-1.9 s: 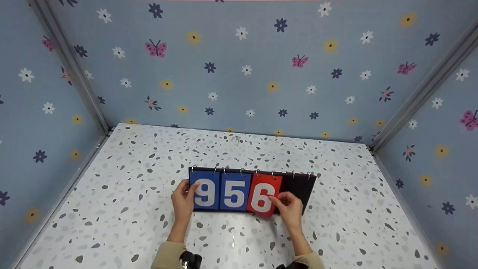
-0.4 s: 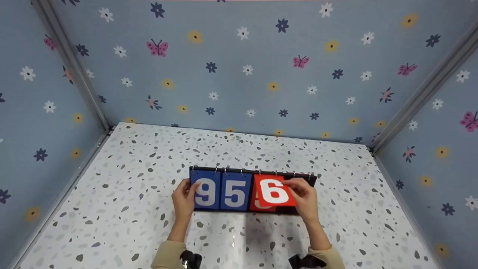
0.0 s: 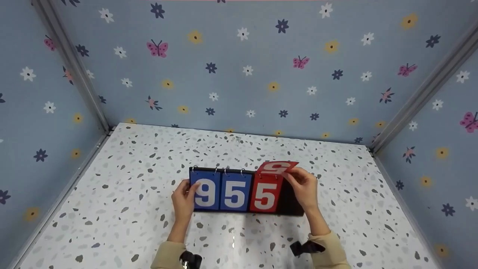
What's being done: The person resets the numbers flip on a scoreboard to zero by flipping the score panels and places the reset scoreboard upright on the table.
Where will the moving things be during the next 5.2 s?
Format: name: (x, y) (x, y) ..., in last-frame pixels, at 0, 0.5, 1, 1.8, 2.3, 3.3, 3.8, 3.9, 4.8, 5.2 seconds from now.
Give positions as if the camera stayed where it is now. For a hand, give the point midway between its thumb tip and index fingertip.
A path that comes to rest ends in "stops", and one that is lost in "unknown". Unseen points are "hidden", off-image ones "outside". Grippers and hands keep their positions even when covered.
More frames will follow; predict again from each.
red number card (6 front, 5 back): (276, 167) (274, 150) (270, 150) hidden hidden hidden hidden hidden hidden hidden
red number card (5 front, 4 back): (265, 194) (265, 194) (265, 194) (265, 194) (265, 194) (267, 196) (268, 200) (268, 201) (275, 196) (276, 175)
right hand: (279, 169) (277, 157) (275, 151) (281, 169) (274, 186) (270, 192) (273, 191) (273, 192) (280, 189) (283, 175)

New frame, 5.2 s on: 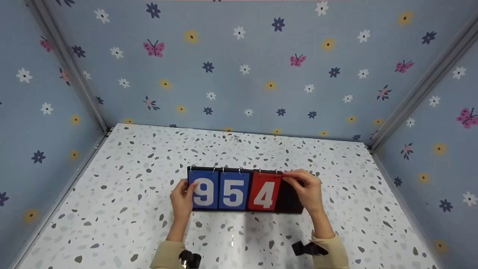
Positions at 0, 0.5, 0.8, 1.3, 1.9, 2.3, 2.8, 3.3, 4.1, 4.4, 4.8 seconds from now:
red number card (5 front, 4 back): (272, 173) (273, 151) (272, 147) (268, 152) hidden hidden hidden hidden hidden hidden hidden
right hand: (280, 173) (279, 155) (277, 148) (278, 148) (284, 162) (278, 176) (271, 184) (269, 188) (273, 186) stops

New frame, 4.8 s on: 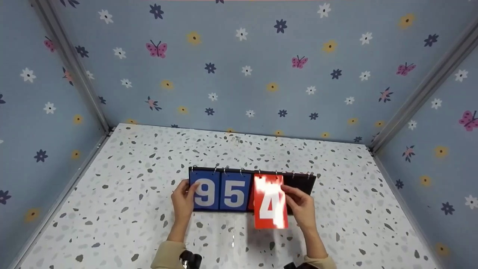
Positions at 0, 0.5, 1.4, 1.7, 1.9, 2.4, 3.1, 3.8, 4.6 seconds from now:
red number card (4 front, 3 back): (270, 202) (276, 184) (274, 150) (274, 148) (272, 151) hidden hidden hidden hidden
right hand: (277, 187) (281, 178) (279, 157) (279, 153) (280, 154) (284, 160) (277, 182) (269, 191) (270, 194)

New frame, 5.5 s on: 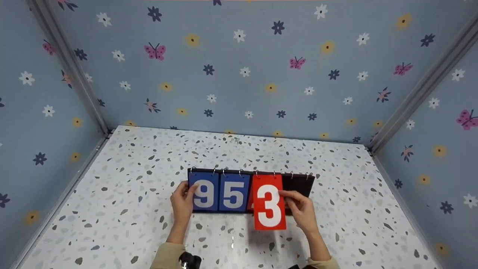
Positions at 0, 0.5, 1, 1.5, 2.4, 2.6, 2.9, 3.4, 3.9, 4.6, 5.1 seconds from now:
red number card (3 front, 2 back): (269, 203) (273, 192) (274, 167) (272, 152) hidden hidden hidden hidden hidden hidden hidden
right hand: (277, 192) (279, 183) (280, 169) (277, 154) (280, 160) (279, 166) (275, 177) (271, 187) (268, 191) (270, 192) (272, 191)

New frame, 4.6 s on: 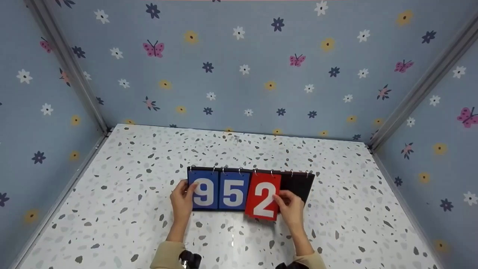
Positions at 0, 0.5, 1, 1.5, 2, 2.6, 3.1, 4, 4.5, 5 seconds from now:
red number card (2 front, 1 back): (264, 197) (267, 200) (269, 199) (275, 181) (272, 158) (271, 148) hidden hidden hidden hidden
right hand: (269, 190) (272, 189) (276, 187) (279, 175) (278, 160) (278, 149) (280, 153) (275, 180) (272, 187) (269, 187)

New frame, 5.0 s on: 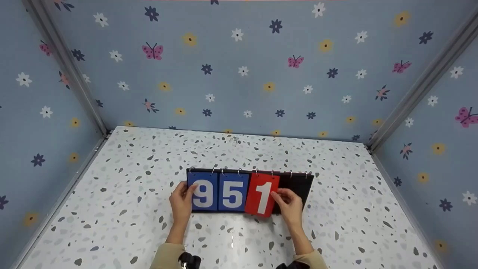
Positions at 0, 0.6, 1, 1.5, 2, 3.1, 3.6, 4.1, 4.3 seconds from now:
red number card (1 front, 0 back): (262, 196) (264, 201) (269, 197) (272, 177) (273, 153) hidden hidden hidden hidden
left hand: (190, 181) (190, 181) (189, 181) (190, 181) (189, 181) (190, 181) (188, 178) (214, 187) (219, 187)
right hand: (268, 188) (272, 185) (275, 183) (276, 173) (276, 162) (285, 157) (301, 171) (300, 183) (297, 185)

